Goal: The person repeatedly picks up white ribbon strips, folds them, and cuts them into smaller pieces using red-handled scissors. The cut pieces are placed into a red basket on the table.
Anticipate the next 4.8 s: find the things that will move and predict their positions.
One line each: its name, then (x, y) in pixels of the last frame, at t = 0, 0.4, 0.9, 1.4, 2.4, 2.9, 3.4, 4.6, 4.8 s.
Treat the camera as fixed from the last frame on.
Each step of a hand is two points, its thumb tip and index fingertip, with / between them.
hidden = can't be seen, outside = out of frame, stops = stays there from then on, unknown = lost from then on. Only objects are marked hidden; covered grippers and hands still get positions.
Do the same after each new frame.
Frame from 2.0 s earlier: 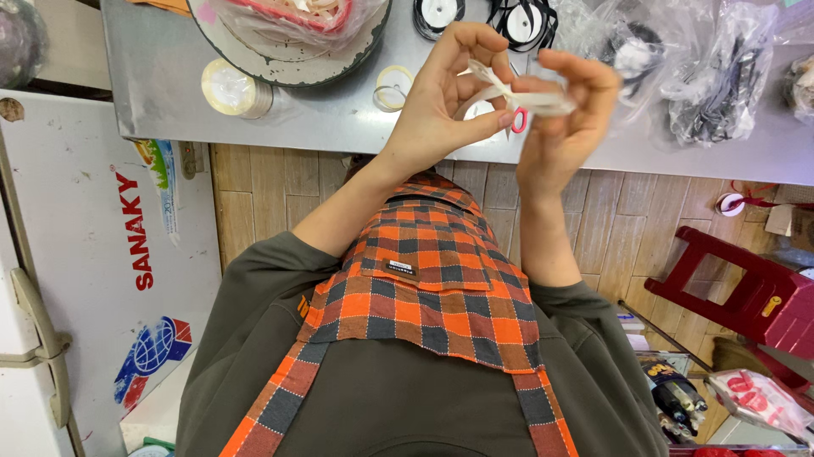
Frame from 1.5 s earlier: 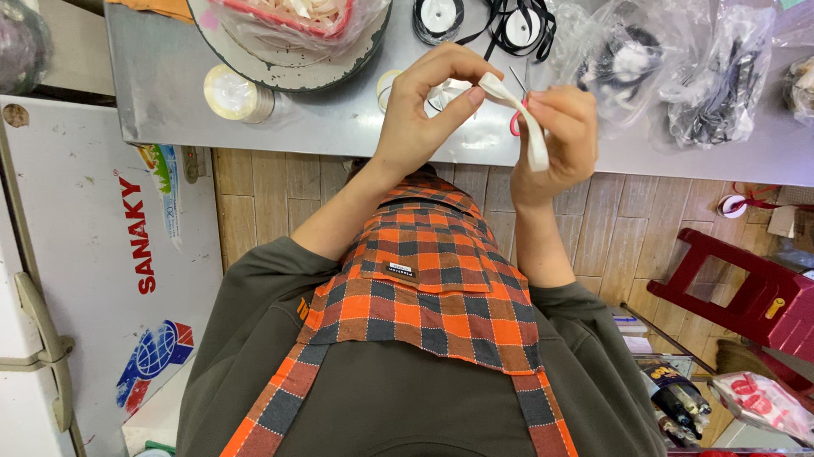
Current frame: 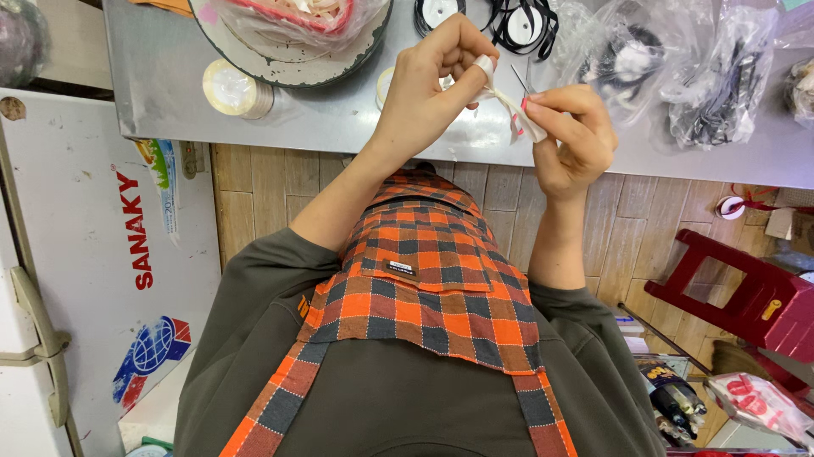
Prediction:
white ribbon bow: (504, 100) (500, 104) (525, 135) (523, 117) (552, 128) (524, 110) (518, 97) (517, 107) (515, 104)
left hand: (489, 62)/(487, 61) (487, 65)/(485, 67) (512, 118)/(519, 108) (500, 105)/(494, 93) (497, 147)/(495, 107) (498, 107)/(518, 82) (499, 82)/(499, 70) (487, 113)/(470, 68) (489, 110)/(481, 68)
right hand: (537, 118)/(532, 105) (514, 128)/(520, 121) (548, 99)/(528, 105) (562, 92)/(569, 93) (586, 98)/(613, 120) (547, 90)/(571, 100) (532, 84)/(546, 93) (544, 89)/(573, 101) (537, 87)/(569, 108)

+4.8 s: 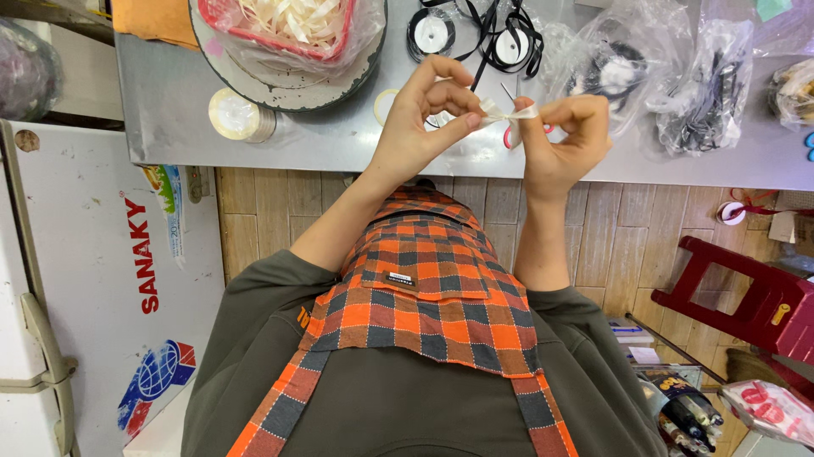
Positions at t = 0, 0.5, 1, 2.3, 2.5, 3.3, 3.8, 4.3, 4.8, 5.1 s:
red-handled scissors: (519, 114) (519, 114) (519, 114) (519, 114) (519, 114) (519, 114) (519, 114) (519, 114) (517, 127) (510, 136)
white ribbon bow: (502, 114) (506, 114) (500, 124) (487, 121) (487, 126) (485, 123) (508, 101) (487, 96) (495, 77) (488, 72)
left hand: (478, 121)/(468, 82) (476, 122)/(490, 95) (483, 119)/(491, 102) (465, 115)/(452, 98) (470, 121)/(461, 97) (478, 121)/(475, 87) (487, 142)/(491, 123) (481, 130)/(472, 104) (481, 124)/(494, 94) (480, 128)/(493, 88)
right hand: (523, 98)/(554, 117) (522, 99)/(542, 103) (522, 108)/(539, 108) (505, 110)/(523, 139) (499, 109)/(525, 131) (497, 122)/(501, 116) (510, 106)/(514, 98) (500, 116)/(512, 91) (512, 150)/(537, 125) (503, 156)/(505, 138)

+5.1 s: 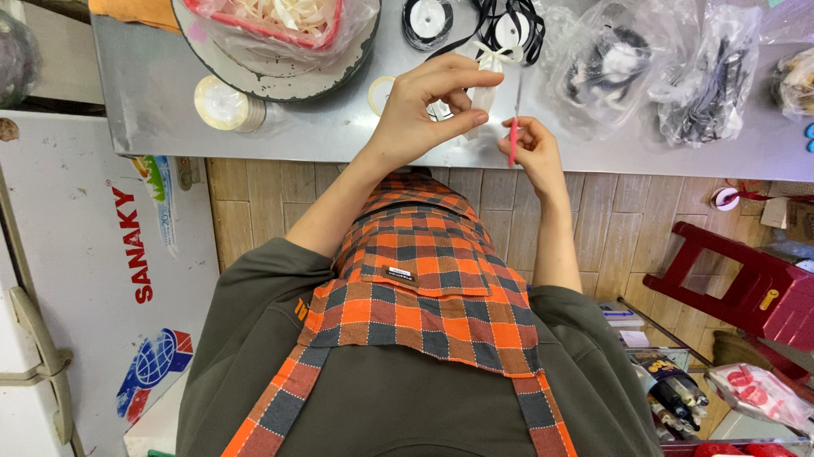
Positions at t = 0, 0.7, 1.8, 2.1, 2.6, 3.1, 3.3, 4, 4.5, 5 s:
red-handled scissors: (514, 129) (485, 151) (514, 108) stops
white ribbon bow: hidden hidden (445, 79) (505, 50) (472, 104) (522, 93) (511, 94) (514, 91) (501, 97) (504, 90)
left hand: (482, 120)/(496, 78) (472, 141)/(494, 94) (449, 76)/(438, 30) (476, 94)/(473, 98) (470, 102)/(448, 109) (479, 99)/(465, 108) (472, 92)/(466, 101) (494, 110)/(508, 81) (492, 110)/(506, 86) (492, 102)/(493, 74)
right hand: (503, 146)/(505, 128) (488, 193)/(488, 170) (447, 114)/(456, 95) (510, 55)/(501, 64) (478, 102)/(471, 103) (602, 80)/(571, 90) (577, 86)/(552, 93) (537, 85)/(522, 86) (509, 97)/(496, 91) (509, 93)/(504, 88)

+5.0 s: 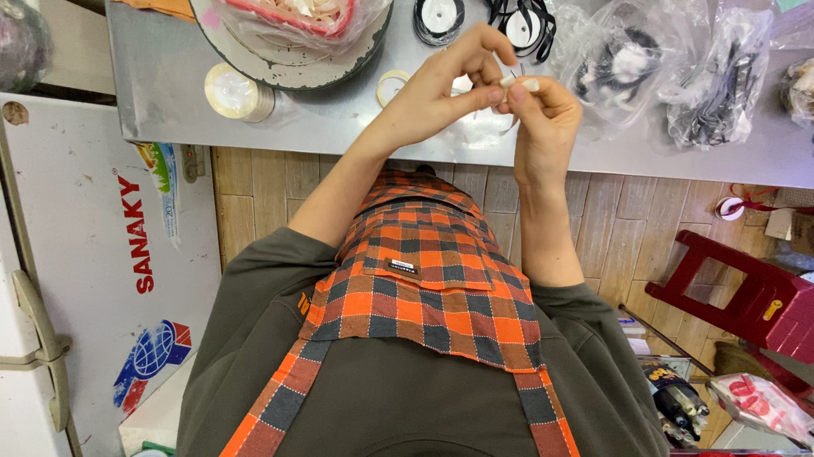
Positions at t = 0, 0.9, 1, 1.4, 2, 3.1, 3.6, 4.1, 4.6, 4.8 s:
white ribbon bow: (514, 86) (522, 94) (514, 88) (503, 79) (510, 95) (530, 105) (512, 113) (520, 117) (515, 105) (514, 107)
left hand: (502, 98)/(504, 70) (513, 94)/(518, 80) (497, 81)/(500, 74) (511, 98)/(492, 47) (497, 114)/(494, 58) (507, 101)/(521, 78) (497, 89)/(491, 70) (501, 100)/(500, 90) (488, 107)/(482, 83) (498, 112)/(476, 73)
right hand: (518, 91)/(513, 86) (526, 92)/(542, 91) (531, 95)/(548, 92) (543, 100)/(556, 99) (509, 98)/(513, 85) (517, 107)/(538, 109) (532, 110)/(546, 85) (535, 106)/(541, 102) (541, 90)/(557, 117) (535, 93)/(559, 112)

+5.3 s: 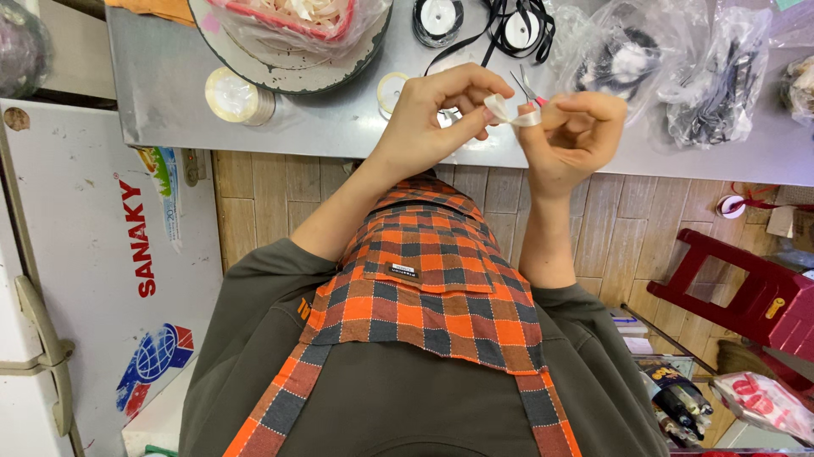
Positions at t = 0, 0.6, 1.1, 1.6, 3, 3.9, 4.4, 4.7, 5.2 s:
red-handled scissors: (530, 96) (530, 96) (530, 96) (530, 96) (530, 96) (530, 122) (493, 137) (486, 135) (503, 136)
white ribbon bow: (511, 116) (512, 113) (516, 112) (504, 108) (524, 91) (505, 44) (490, 48) (484, 55) hidden
left hand: (488, 113)/(508, 90) (497, 99)/(477, 102) (500, 102)/(477, 102) (491, 97)/(473, 81) (500, 125)/(489, 91) (483, 107)/(503, 79) (470, 112)/(488, 77) (465, 118)/(484, 84) (360, 2)/(345, 9)
right hand: (528, 102)/(569, 104) (531, 101)/(560, 117) (541, 99)/(552, 136) (517, 99)/(535, 115) (533, 85)/(538, 87) (529, 141)/(544, 121) (495, 173)/(478, 137) (488, 175)/(479, 146) (502, 166)/(502, 142)

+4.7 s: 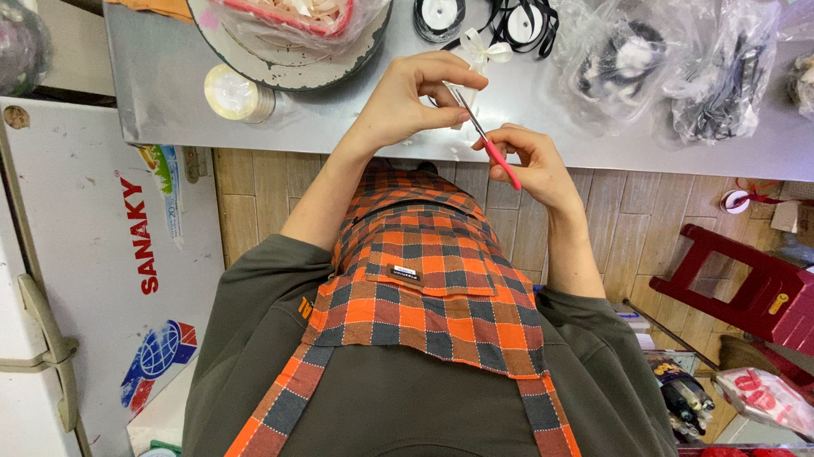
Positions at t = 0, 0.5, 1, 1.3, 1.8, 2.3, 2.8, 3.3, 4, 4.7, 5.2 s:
red-handled scissors: (483, 137) (502, 136) (528, 111) (530, 133) stops
white ribbon strip: hidden hidden hidden (483, 82) (493, 107) (545, 98) (526, 85) (524, 98) (506, 114) stops
left hand: (463, 118)/(482, 84) (357, 0)/(341, 7) (412, 58)/(397, 16) (477, 74)/(471, 38) (473, 92)/(465, 108) (480, 99)/(477, 105) (501, 99)/(516, 84) (498, 113)/(513, 92) (492, 129)/(517, 102) (504, 110)/(488, 81) (500, 105)/(502, 98)
right hand: (487, 176)/(478, 146) (502, 166)/(501, 141) (512, 138)/(534, 128) (472, 87)/(482, 86) (558, 82)/(500, 104) (599, 96)/(580, 106) (534, 105)/(537, 93) (539, 97)/(529, 93) (519, 121)/(498, 107) (508, 126)/(523, 112) (515, 119)/(534, 114)

